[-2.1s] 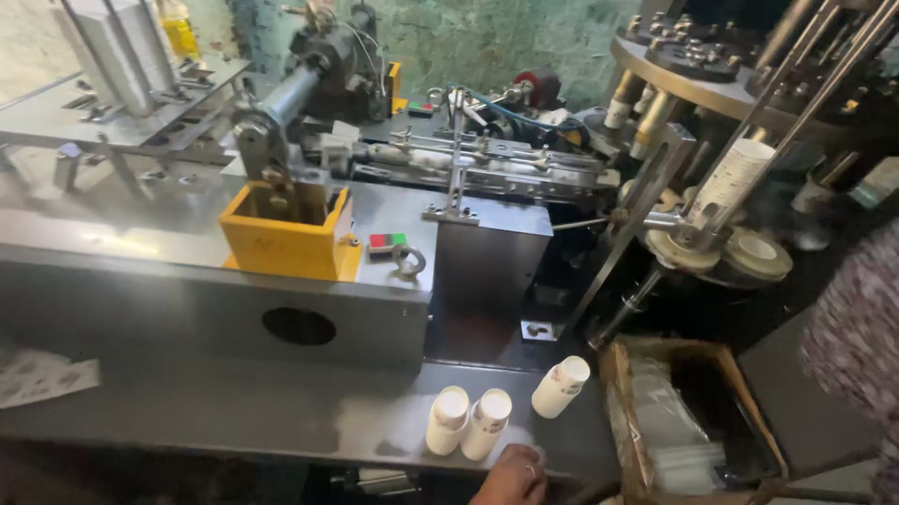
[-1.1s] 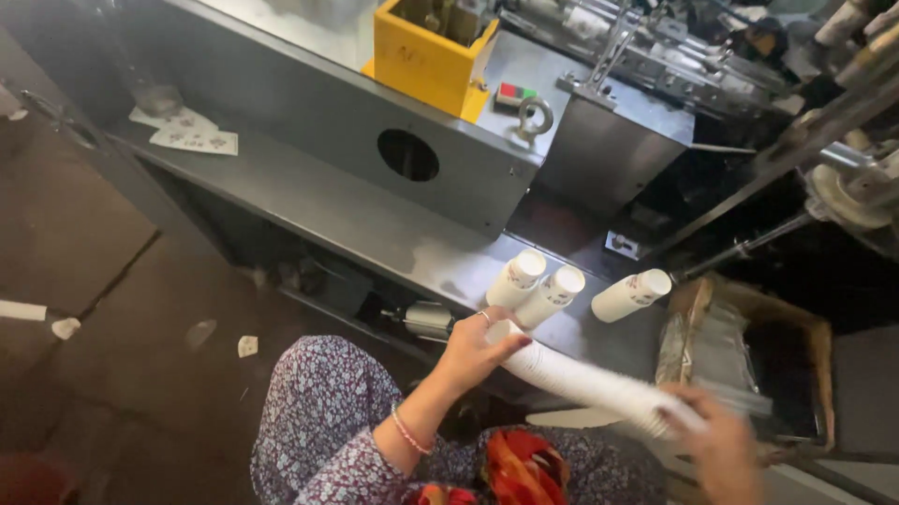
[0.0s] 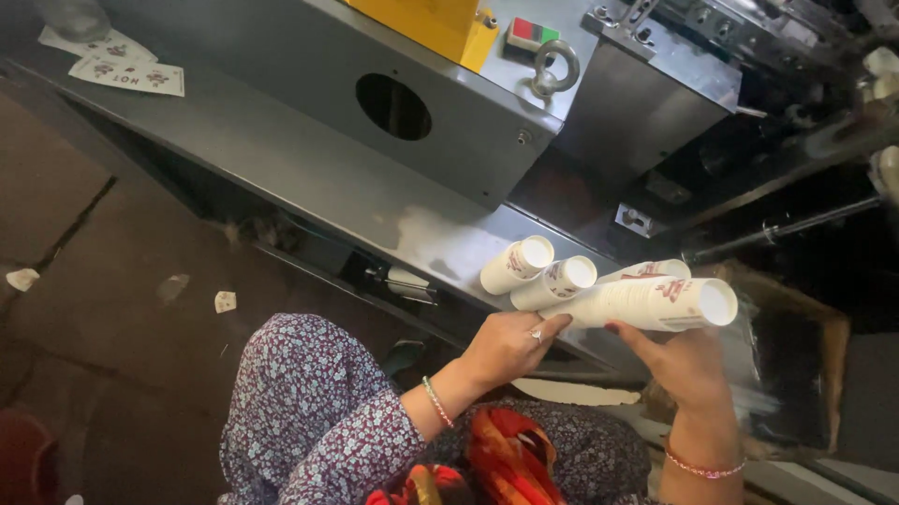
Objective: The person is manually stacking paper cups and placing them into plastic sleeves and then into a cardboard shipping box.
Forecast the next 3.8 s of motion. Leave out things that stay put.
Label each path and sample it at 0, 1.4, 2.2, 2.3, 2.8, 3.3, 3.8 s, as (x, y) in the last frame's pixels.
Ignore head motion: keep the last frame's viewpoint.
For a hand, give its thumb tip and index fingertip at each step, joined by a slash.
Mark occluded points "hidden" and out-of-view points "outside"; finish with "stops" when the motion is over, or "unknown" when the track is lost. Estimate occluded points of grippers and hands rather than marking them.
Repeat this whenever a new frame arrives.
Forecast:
stack of white paper cups: (639, 304) (589, 308) (584, 303) (589, 304) (595, 305) (580, 330) (601, 357)
few nested paper cups: hidden hidden (616, 298) (667, 292) (679, 270) stops
left hand: (551, 336)/(563, 319) (547, 325)/(557, 306) (559, 333)/(578, 312) (556, 333)/(576, 313) (557, 327)/(563, 308) (579, 352)/(567, 317) (595, 388)/(574, 362)
right hand: (609, 325)/(628, 290) (561, 332)/(578, 316) (608, 312)/(633, 277) (644, 302)/(677, 270) (670, 321)/(687, 295) (546, 360)/(561, 340) (605, 377)/(611, 336)

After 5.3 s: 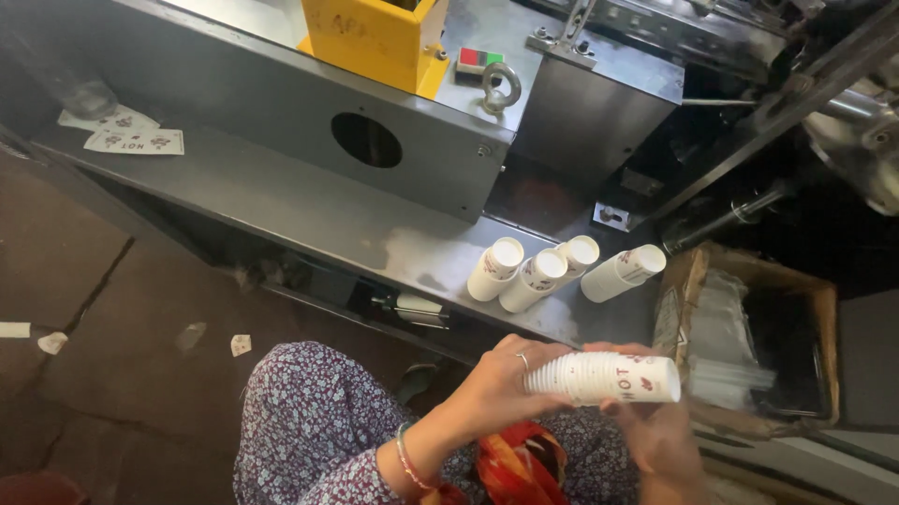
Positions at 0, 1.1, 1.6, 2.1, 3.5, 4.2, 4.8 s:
stack of white paper cups: (601, 379) (629, 389) (632, 394) (648, 397) (534, 305) (530, 286) (531, 284)
stack of white paper cups: (573, 257) (573, 257) (573, 257) (573, 257) (573, 257) (562, 249) (560, 309)
left hand: (567, 410)/(567, 351) (561, 410)/(563, 356) (572, 413)/(575, 361) (583, 416)/(579, 355) (495, 328)/(496, 324) (521, 303)/(526, 289) (538, 299)/(539, 288)
right hand: (604, 398)/(618, 355) (621, 405)/(632, 363) (623, 421)/(628, 364) (622, 413)/(651, 370) (523, 323)/(535, 296) (581, 256)/(592, 238) (577, 319)/(588, 303)

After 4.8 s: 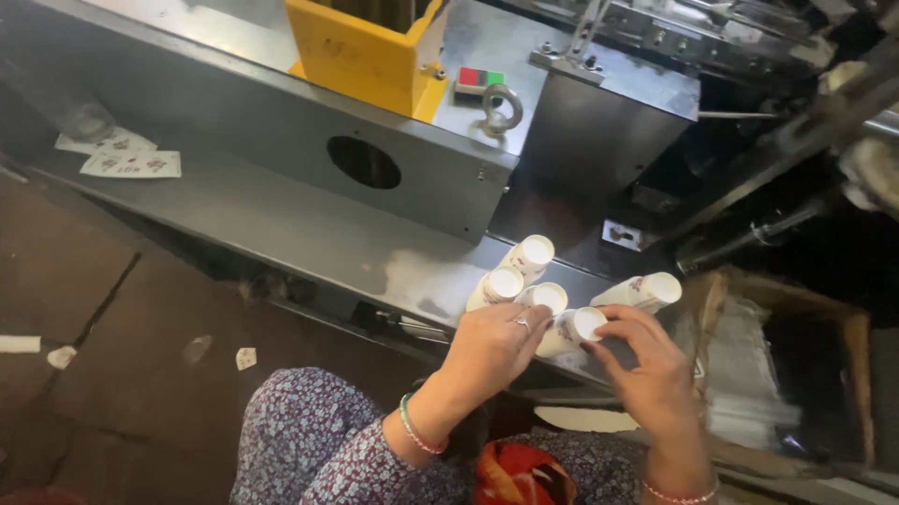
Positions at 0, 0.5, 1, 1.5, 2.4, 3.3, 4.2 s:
stack of white paper cups: (541, 303) (529, 289) stops
stack of white paper cups: (572, 331) (577, 316) (577, 316) (577, 316) (577, 316) (577, 316) (566, 458)
clear plastic sleeve: hidden (756, 330) (789, 352) outside (649, 464) (644, 327) (574, 449)
left hand: (548, 327)/(549, 316) (521, 339)/(527, 326) (633, 370)/(634, 360) (737, 427)/(753, 422) (620, 418)/(633, 405) (555, 330)/(566, 332) (577, 433)/(592, 409)
right hand: (590, 345)/(601, 329) (742, 362)/(741, 358) (789, 382)/(789, 372) outside (643, 422)/(629, 408) (636, 311)/(626, 292) (633, 402)/(632, 393)

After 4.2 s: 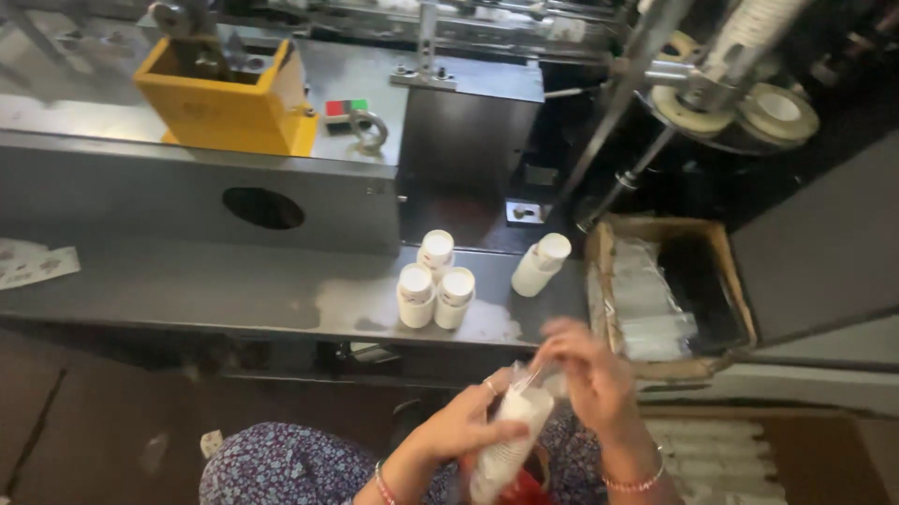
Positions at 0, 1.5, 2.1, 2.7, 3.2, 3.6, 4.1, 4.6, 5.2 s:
stack of white paper cups: (435, 252) (435, 252) (435, 252) (435, 252) (445, 256) (490, 307) stops
clear plastic sleeve: hidden (659, 343) (617, 380) (498, 395) (494, 420) (502, 429) (516, 417) (540, 432) (565, 455)
clear plastic sleeve: hidden hidden hidden (619, 328) (593, 310) (612, 329) (743, 340) (737, 314) (710, 324)
left hand: (515, 413)/(526, 387) (644, 354)/(649, 337) (602, 330)/(610, 339) (475, 365)/(467, 373) (460, 384)/(455, 386) (473, 402)/(480, 395) (483, 394)/(502, 371) (500, 405)/(516, 391) (515, 417)/(522, 410)
right hand: (549, 368)/(546, 360) (684, 342)/(684, 334) (660, 399)/(646, 378) (498, 316)/(493, 304) (446, 256)/(452, 242) (504, 315)/(507, 295) (599, 386)/(601, 370) (753, 337)/(761, 355) (723, 331)/(756, 344)

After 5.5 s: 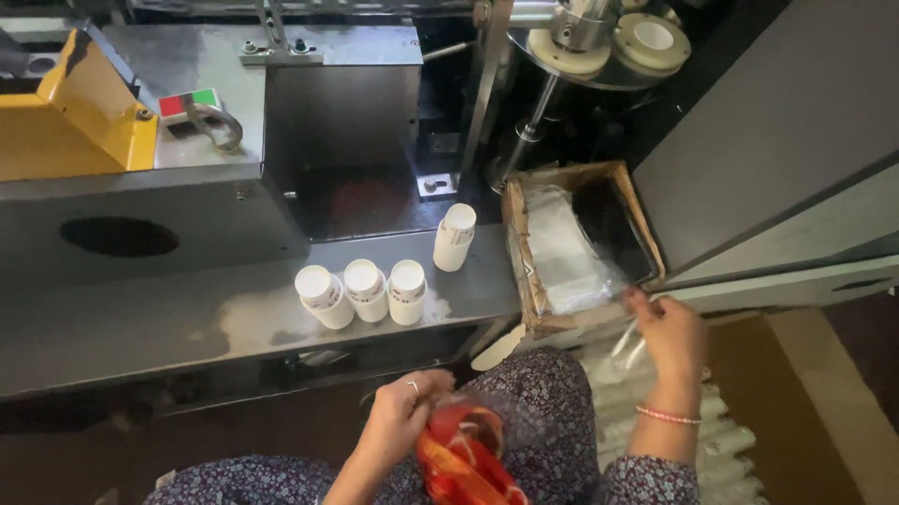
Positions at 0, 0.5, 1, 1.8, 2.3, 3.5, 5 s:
stack of white paper cups: (407, 292) (407, 292) (407, 292) (407, 292) (407, 292) (407, 292) (465, 436)
clear plastic sleeve: (492, 418) (489, 417) (488, 427) (507, 439) (506, 425) (439, 345) (468, 429)
clear plastic sleeve: (618, 309) (571, 311) hidden hidden hidden hidden hidden
left hand: (428, 400)/(442, 390) (453, 385)/(462, 387) (454, 372)/(471, 378) (464, 388)/(482, 403) (466, 391)/(474, 390) (396, 360)/(403, 356) (472, 444)/(484, 411)
right hand: (630, 294)/(643, 320) (598, 319)/(606, 319) (517, 391)/(533, 404) (536, 399)/(556, 405) (539, 360)/(530, 366) (479, 291)/(476, 292) (484, 462)/(474, 421)

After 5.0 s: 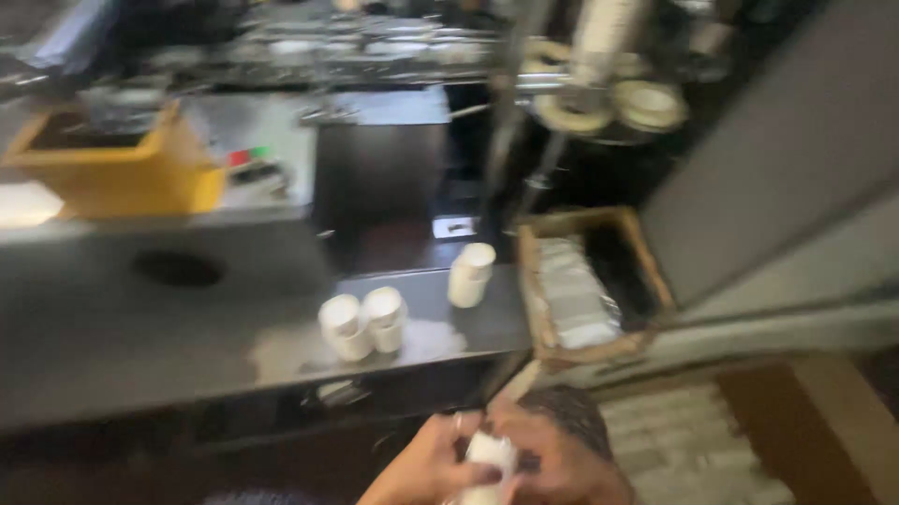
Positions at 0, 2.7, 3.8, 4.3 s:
clear plastic sleeve: hidden hidden (465, 476) (494, 497)
right hand: (506, 491)/(494, 451) (495, 445)/(488, 447) (616, 453)/(605, 440) outside

